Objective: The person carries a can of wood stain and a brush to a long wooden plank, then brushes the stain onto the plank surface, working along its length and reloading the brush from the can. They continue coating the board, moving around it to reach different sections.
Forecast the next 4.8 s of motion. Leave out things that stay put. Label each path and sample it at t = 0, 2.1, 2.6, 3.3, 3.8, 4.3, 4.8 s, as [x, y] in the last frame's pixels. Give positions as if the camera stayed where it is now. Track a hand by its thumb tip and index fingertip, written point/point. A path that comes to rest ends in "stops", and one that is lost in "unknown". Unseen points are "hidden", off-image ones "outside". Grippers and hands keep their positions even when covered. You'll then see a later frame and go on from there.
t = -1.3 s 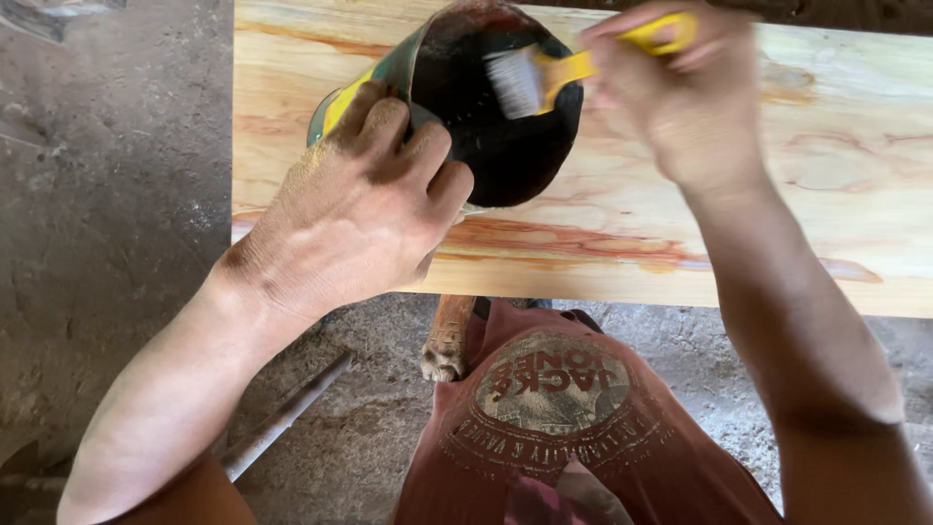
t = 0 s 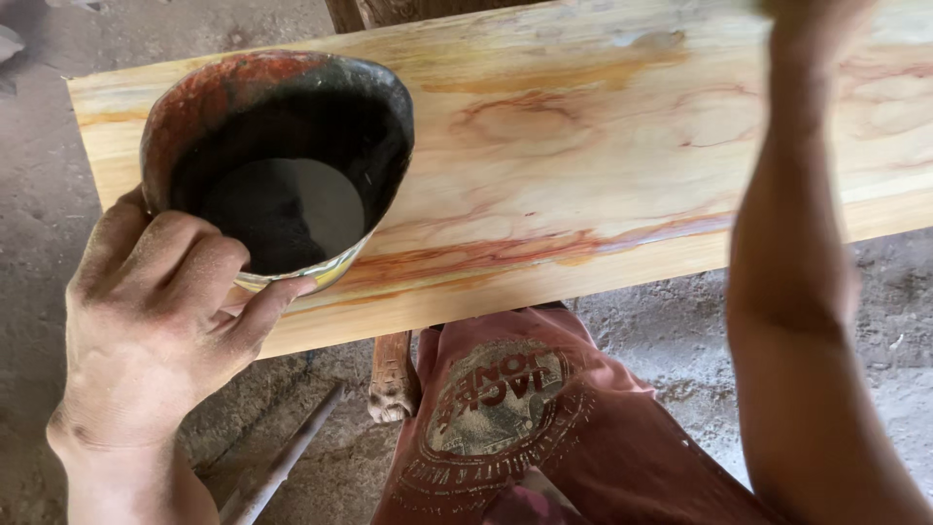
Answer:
green and yellow stain can: [280, 172] [91, 269] [106, 261] [188, 238] [288, 269] [420, 260] [574, 144]
yellow-handled paintbrush: hidden [421, 15] [493, 95] [650, 268] [905, 182] [805, 193] [785, 204]
left hand: [285, 279]/[225, 274] [129, 375]/[34, 392] [125, 381]/[29, 391] [150, 402]/[138, 371] [260, 444]/[214, 450] [398, 423]/[397, 402] [494, 288]/[566, 289]

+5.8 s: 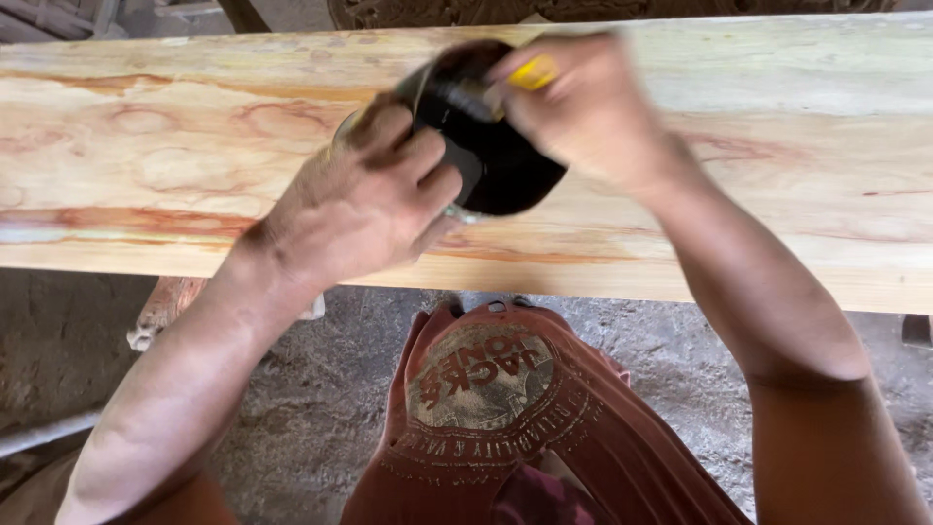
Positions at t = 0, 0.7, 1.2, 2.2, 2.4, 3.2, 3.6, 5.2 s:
green and yellow stain can: [464, 131] [415, 110] [343, 105] [331, 109] [325, 105] [329, 88] [376, 108] [445, 69]
yellow-handled paintbrush: [504, 88] [627, 86] [628, 76] [631, 55] [490, 53] [579, 16] outside [723, 112]
left hand: [448, 212]/[424, 185] [391, 190]/[354, 153] [321, 187]/[279, 156] [307, 196]/[256, 171] [301, 196]/[251, 168] [299, 179]/[259, 146] [336, 198]/[303, 169] [401, 168]/[371, 109]
right hand: [516, 97]/[509, 97] [622, 103]/[620, 91] [875, 57]/[864, 59] [632, 29]/[633, 50] [521, 37]/[526, 37] outside/[717, 12] [631, 20]/[632, 22] [746, 130]/[719, 127]

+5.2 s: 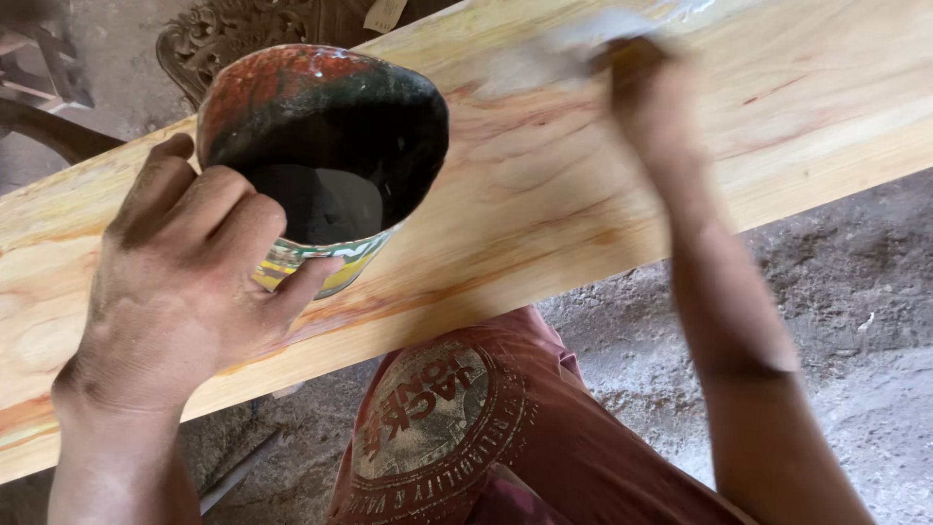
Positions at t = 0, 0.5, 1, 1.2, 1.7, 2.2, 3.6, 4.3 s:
green and yellow stain can: [322, 163] [307, 170] [209, 222] [186, 234] [214, 230] [229, 218] [239, 217] hidden
yellow-handled paintbrush: [606, 55] [460, 89] [407, 52] [387, 38] outside outside outside [799, 228]
left hand: [323, 267]/[267, 238] [322, 274]/[243, 249] [253, 332]/[160, 331] [239, 328]/[148, 330] [263, 328]/[172, 323] [273, 331]/[186, 317] [268, 309]/[210, 299] unknown
right hand: [634, 65]/[608, 70] [473, 94]/[474, 88] [462, 33]/[459, 26] [418, 42]/[416, 41] [451, 17]/[450, 28] outside outside [816, 227]/[814, 217]

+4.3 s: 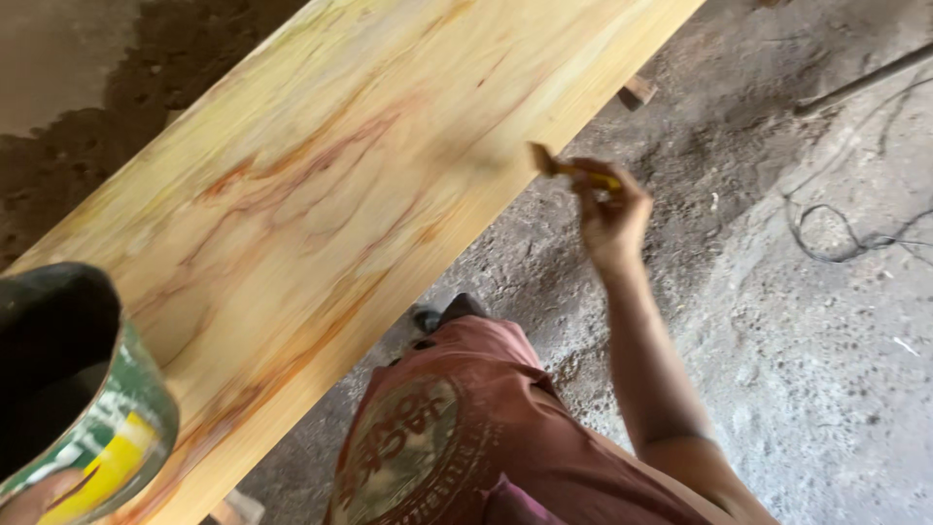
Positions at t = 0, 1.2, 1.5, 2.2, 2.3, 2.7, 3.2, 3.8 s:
green and yellow stain can: hidden [301, 273] [406, 167] [412, 106] [397, 105] outside [316, 74] [280, 142]
yellow-handled paintbrush: [571, 171] [647, 33] [668, 5] [417, 160] [419, 135] outside outside outside
right hand: [581, 165]/[576, 158] [653, 31]/[649, 46] outside [441, 141]/[442, 142] [410, 142]/[420, 143] outside outside outside

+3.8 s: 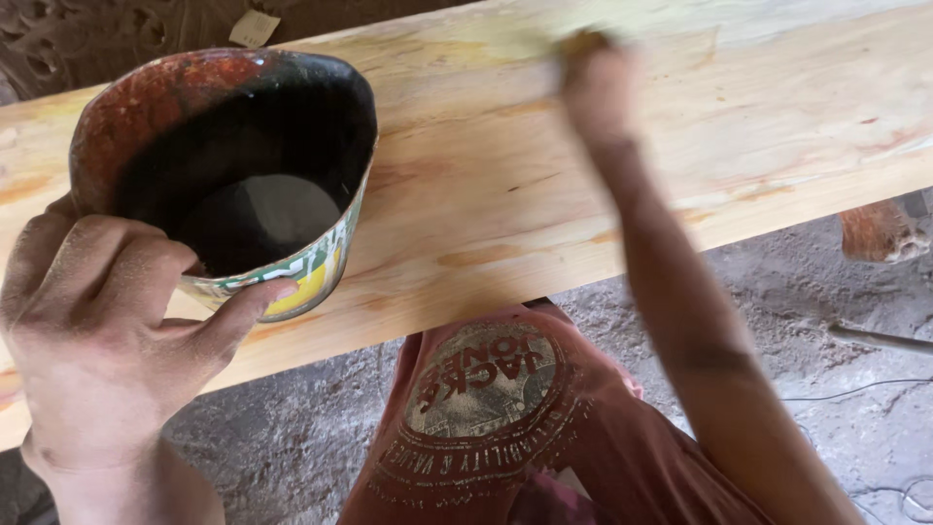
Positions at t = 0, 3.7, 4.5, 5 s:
green and yellow stain can: [230, 181] [140, 258] [315, 227] [467, 266]
yellow-handled paintbrush: [580, 50] hidden hidden [710, 237]
left hand: [272, 280]/[176, 282] [207, 371]/[86, 388] [323, 361]/[311, 339] [492, 406]/[462, 405]
right hand: [577, 57]/[575, 57] outside [916, 180]/[896, 192] [732, 254]/[714, 259]

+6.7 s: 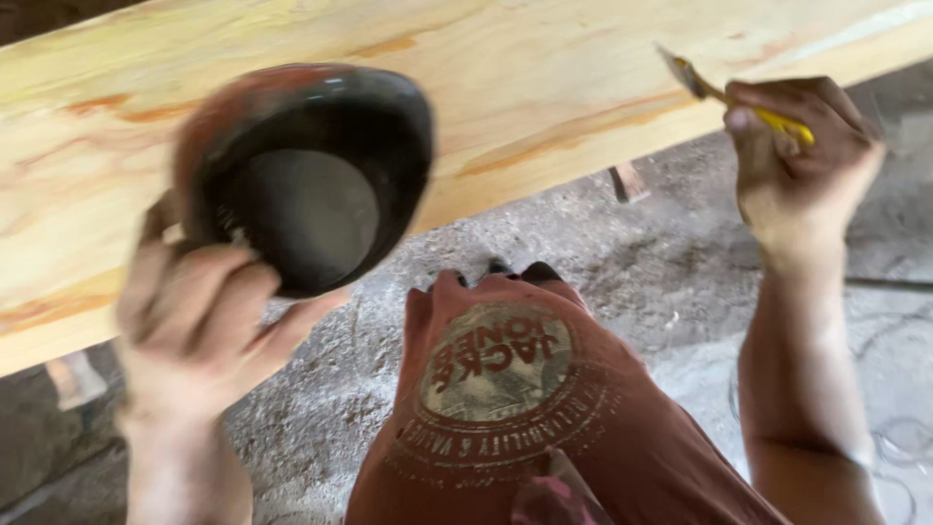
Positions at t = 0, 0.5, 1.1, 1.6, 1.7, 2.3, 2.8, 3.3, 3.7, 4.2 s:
green and yellow stain can: [306, 178] [413, 130] outside outside outside [347, 84] [371, 63] [381, 49] [389, 41] [427, 40]
yellow-handled paintbrush: [729, 99] [743, 52] outside outside outside outside [456, 13] outside outside outside
left hand: [338, 292]/[286, 283] [382, 227]/[364, 230] [587, 124]/[551, 69] [630, 20]/outside [598, 36]/outside [389, 179]/[345, 180] [409, 156]/[345, 134] [420, 151]/[359, 136] [426, 151]/[366, 136] [444, 140]/[422, 131]
right hand: [752, 112]/[744, 99] [425, 162]/[432, 173] outside outside outside outside [465, 22]/[464, 22] outside outside [560, 7]/outside

